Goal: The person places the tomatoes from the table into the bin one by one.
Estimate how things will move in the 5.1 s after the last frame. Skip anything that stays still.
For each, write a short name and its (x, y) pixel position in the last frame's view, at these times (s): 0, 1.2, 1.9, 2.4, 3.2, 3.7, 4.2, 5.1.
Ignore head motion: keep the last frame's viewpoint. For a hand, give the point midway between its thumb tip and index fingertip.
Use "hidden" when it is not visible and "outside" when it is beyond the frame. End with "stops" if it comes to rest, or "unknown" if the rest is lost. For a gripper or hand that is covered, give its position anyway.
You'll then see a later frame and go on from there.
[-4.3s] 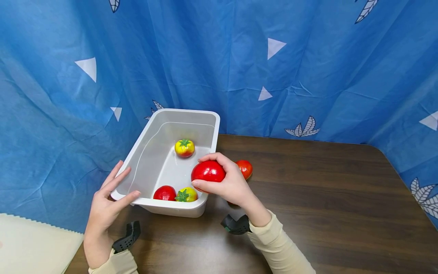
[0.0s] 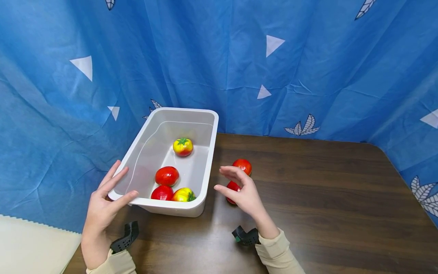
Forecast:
dark red tomato: (234, 193) (234, 193) (237, 188) (237, 189) (237, 188) (239, 184) stops
right hand: (219, 179) (225, 182) (228, 181) (227, 185) (227, 185) (229, 181) (230, 180) (225, 179)

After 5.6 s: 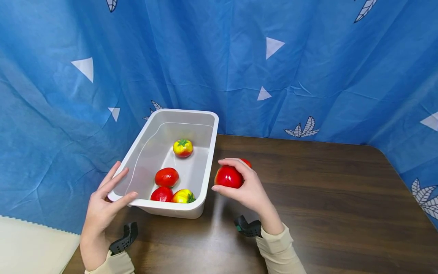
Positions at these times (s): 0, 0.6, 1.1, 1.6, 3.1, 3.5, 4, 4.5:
dark red tomato: (229, 178) (214, 176) (203, 177) (195, 179) (201, 152) stops
right hand: (216, 176) (200, 174) (187, 176) (178, 179) (202, 173) (210, 172) (216, 171) (223, 168)

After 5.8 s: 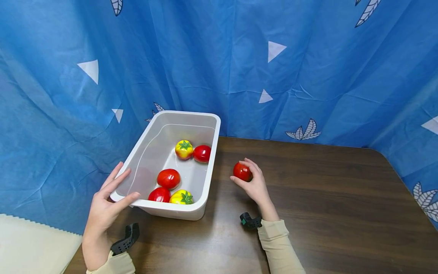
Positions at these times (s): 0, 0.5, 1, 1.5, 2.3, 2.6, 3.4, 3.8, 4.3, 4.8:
round red tomato with yellow top: (242, 171) (243, 171) (243, 171) (242, 171) (240, 168) (240, 166) (237, 164) (235, 164) (227, 166) (220, 169)
right hand: (236, 171) (239, 171) (241, 171) (240, 171) (239, 167) (238, 166) (235, 163) (232, 164) (225, 168) (218, 171)

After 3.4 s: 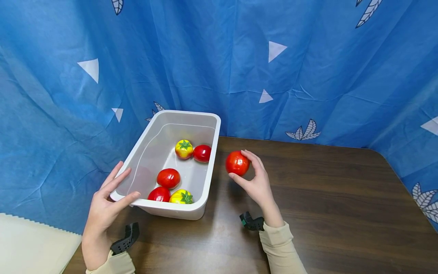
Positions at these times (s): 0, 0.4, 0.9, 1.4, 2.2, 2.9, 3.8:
round red tomato with yellow top: (237, 164) (235, 164) (228, 166) (221, 168) (205, 175) (189, 169) (189, 169)
right hand: (235, 163) (233, 164) (226, 167) (219, 171) (205, 180) (198, 184) (198, 186)

